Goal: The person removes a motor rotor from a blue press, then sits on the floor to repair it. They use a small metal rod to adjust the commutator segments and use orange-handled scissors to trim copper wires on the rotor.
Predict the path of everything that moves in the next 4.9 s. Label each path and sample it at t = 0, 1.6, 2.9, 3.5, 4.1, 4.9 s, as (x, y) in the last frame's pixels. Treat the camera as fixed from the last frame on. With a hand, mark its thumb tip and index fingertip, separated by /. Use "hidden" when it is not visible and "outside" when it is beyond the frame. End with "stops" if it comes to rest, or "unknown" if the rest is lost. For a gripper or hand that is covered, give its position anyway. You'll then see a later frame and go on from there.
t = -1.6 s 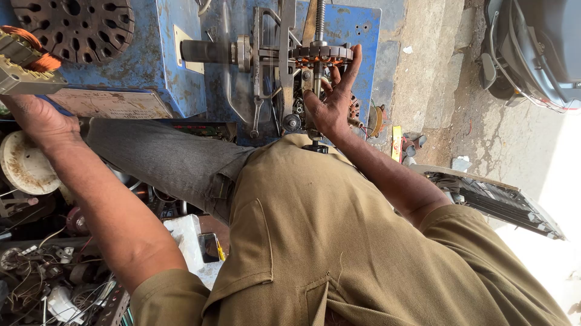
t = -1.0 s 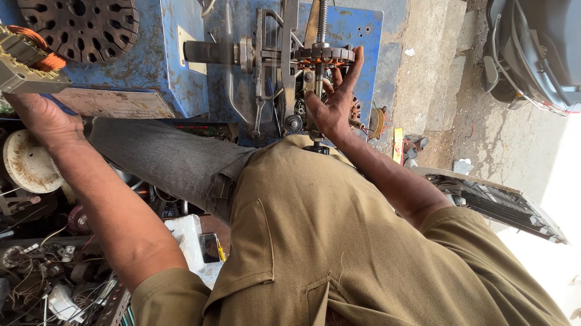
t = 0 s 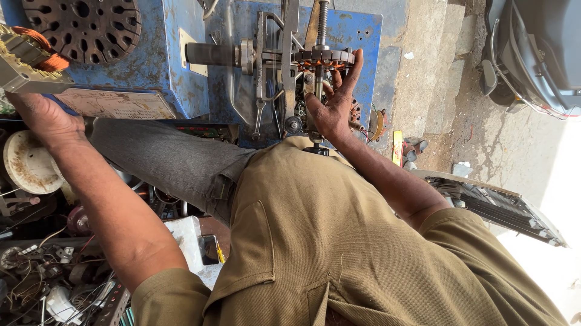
copper-wound motor rotor with shaft: (323, 59) (347, 43) (342, 42) (341, 39) stops
right hand: (315, 101)/(363, 51) (329, 83)/(378, 42) (340, 79)/(367, 27) (322, 82)/(318, 64) (326, 80)/(326, 67) (327, 75)/(331, 60)

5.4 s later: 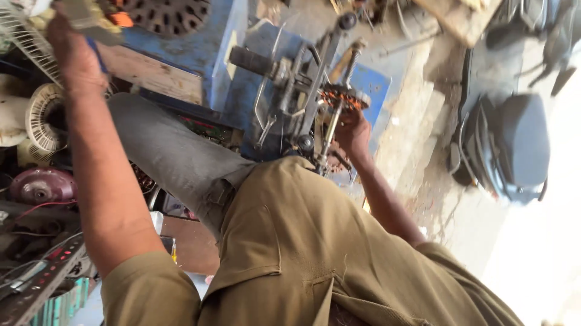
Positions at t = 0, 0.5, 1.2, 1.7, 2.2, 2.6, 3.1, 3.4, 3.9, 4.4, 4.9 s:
left hand: outside (60, 11)/(79, 1) (61, 21)/(79, 9) (63, 24)/(72, 9) (57, 12)/(78, 2) (55, 15)/(75, 1) (55, 13)/(77, 2) (58, 12)/(79, 2) (262, 144)/(252, 124) (279, 116)/(276, 102) (288, 113)/(283, 114)
right hand: (337, 118)/(345, 110) (326, 126)/(371, 94) (327, 128)/(369, 95) (325, 127)/(367, 95) (326, 126)/(367, 94) (326, 127)/(367, 95) (326, 126)/(367, 94) (326, 125)/(367, 94) (326, 125)/(367, 95) (324, 124)/(365, 95) (301, 125)/(321, 90)

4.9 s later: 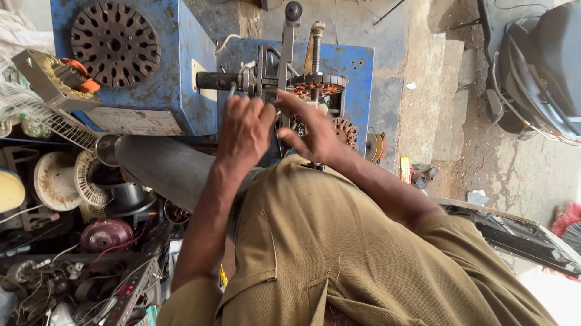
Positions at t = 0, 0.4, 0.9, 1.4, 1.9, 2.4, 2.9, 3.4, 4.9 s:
copper-wound motor rotor with shaft: (317, 84) (317, 84) (298, 84) (321, 88) (333, 96) (341, 105) (437, 154) (387, 279) (282, 278)
left hand: (271, 117)/(267, 120) (272, 87)/(263, 91) (268, 136)/(267, 121) (313, 140)/(316, 130) (319, 139)/(317, 130) (322, 144)/(307, 146) (319, 143)/(302, 154) unknown
right hand: (281, 125)/(288, 87) (275, 108)/(282, 91) (301, 101)/(336, 72) (322, 102)/(345, 76) (367, 87)/(323, 92) (365, 101)/(347, 91) (468, 179)/(456, 127) (394, 297)/(404, 271) (278, 276)/(286, 265)

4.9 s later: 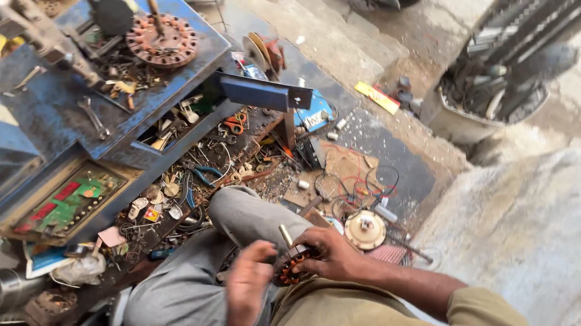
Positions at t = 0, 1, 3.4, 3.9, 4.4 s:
copper-wound motor rotor with shaft: (295, 264) (314, 261) (312, 254) stops
left hand: (261, 264)/(262, 247) (310, 269)/(301, 262) unknown
right hand: (298, 270)/(295, 248) (320, 270)/(313, 255) (319, 255)/(315, 234) (324, 251)/(318, 232) (323, 251)/(317, 233)

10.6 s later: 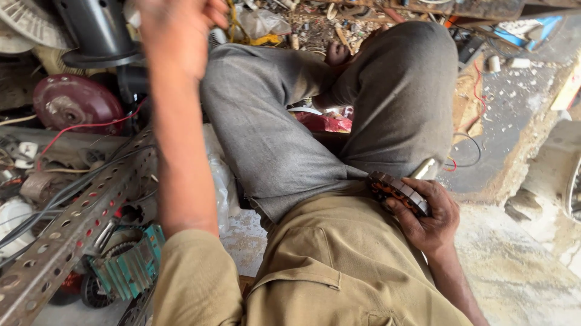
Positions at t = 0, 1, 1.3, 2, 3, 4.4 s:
copper-wound motor rotor with shaft: (399, 193) (408, 211) (408, 211) (408, 211) (406, 203) (409, 197)
small white insulation strip: hidden (441, 189) (442, 192) (443, 184) (408, 211) (411, 202)
left hand: outside (442, 184)/(456, 165) (443, 186)/(454, 173) (443, 186)/(444, 165) (396, 215)/(410, 213) (407, 211)/(409, 202)
right hand: (388, 201)/(406, 180) (443, 195)/(455, 189) (440, 197)/(456, 191) (442, 188)/(453, 188) (402, 222)/(413, 202) (401, 209)/(408, 195)

